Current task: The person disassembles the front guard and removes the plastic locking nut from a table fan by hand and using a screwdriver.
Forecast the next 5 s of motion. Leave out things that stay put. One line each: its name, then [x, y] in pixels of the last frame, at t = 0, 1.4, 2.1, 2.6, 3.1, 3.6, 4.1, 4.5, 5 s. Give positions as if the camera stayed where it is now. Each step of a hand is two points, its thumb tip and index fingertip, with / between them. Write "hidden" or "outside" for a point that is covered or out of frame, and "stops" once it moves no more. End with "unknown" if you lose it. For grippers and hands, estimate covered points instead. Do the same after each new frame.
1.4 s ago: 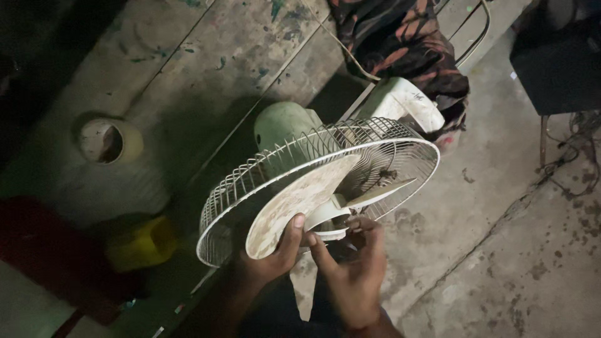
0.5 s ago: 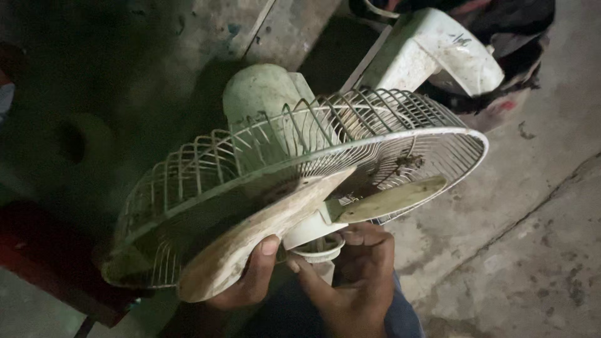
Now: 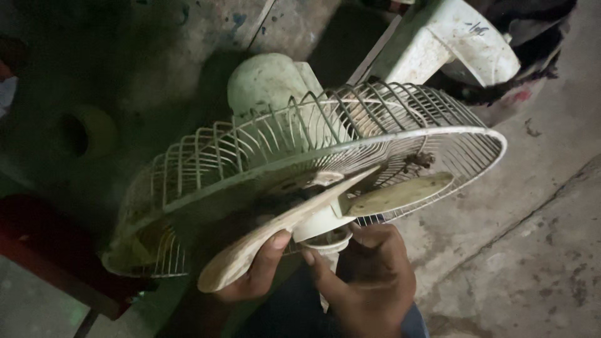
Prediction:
round white plastic locking nut: [328, 242] [319, 240] [316, 244] [309, 240] [319, 238] [321, 239] [328, 234] [328, 228] [326, 229]
white table fan with wire rear guard: [310, 178] [302, 178] [298, 177] [294, 175] [301, 174] [305, 172] [309, 177] [317, 172] [316, 174]
left hand: [278, 241]/[277, 227] [278, 241]/[272, 228] [276, 246]/[273, 223] [282, 231]/[276, 215] [284, 229]/[279, 214] [281, 233]/[277, 219] [288, 241]/[282, 226] [287, 236]/[281, 219] [289, 236]/[282, 220]
right hand: [310, 258]/[344, 237] [325, 245]/[340, 226] [304, 252]/[340, 224] [300, 257]/[335, 230] [353, 218]/[301, 222] [351, 223]/[323, 215] [325, 243]/[342, 226] [324, 237]/[343, 217] [317, 234]/[338, 211]

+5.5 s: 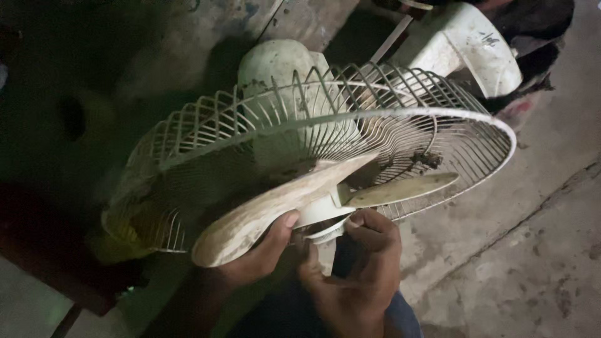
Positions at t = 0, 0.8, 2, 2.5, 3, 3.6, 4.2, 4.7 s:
round white plastic locking nut: [328, 232] [320, 241] [325, 240] [326, 242] [325, 240] [335, 240] [330, 241] [334, 236]
white table fan with wire rear guard: [312, 164] [311, 171] [318, 172] [319, 169] [321, 169] [327, 170] [327, 173] [323, 165]
left hand: [292, 225]/[285, 207] [291, 231]/[286, 214] [294, 234]/[293, 216] [293, 229]/[295, 215] [295, 234]/[294, 220] [295, 231]/[294, 215] stops
right hand: [309, 247]/[350, 226] [351, 227]/[312, 228] [361, 227]/[304, 234] [308, 252]/[347, 239] [358, 229]/[320, 221] [318, 241]/[339, 228] [321, 256]/[364, 224] [325, 243]/[324, 227]

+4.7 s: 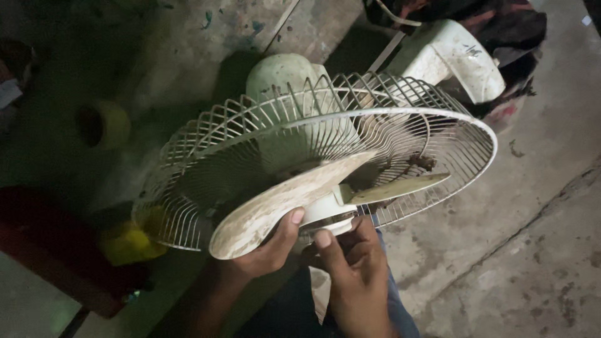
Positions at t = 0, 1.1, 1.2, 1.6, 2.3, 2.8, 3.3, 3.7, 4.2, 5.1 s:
round white plastic locking nut: [333, 228] [325, 234] [326, 233] [337, 232] [380, 247] [401, 247] [356, 258] [248, 266] [270, 251] [214, 268]
white table fan with wire rear guard: [319, 164] [314, 165] [318, 164] [322, 169] [324, 184] [305, 189] [294, 198] [295, 199] [313, 157] [312, 152]
left hand: [298, 221]/[297, 210] [295, 218]/[292, 202] [299, 221]/[295, 207] [298, 228]/[295, 214] [290, 209]/[273, 187] [257, 204]/[233, 174] [256, 204]/[239, 177] [254, 208]/[257, 176] [256, 177]/[259, 146] [281, 197]/[273, 156]
right hand: [326, 233]/[324, 221] [356, 215]/[311, 222] [351, 218]/[315, 221] [315, 233]/[327, 232] [370, 259]/[376, 235] [375, 237]/[401, 214] [342, 256]/[360, 229] [260, 264]/[268, 255] [288, 246]/[281, 233] [311, 234]/[318, 224]

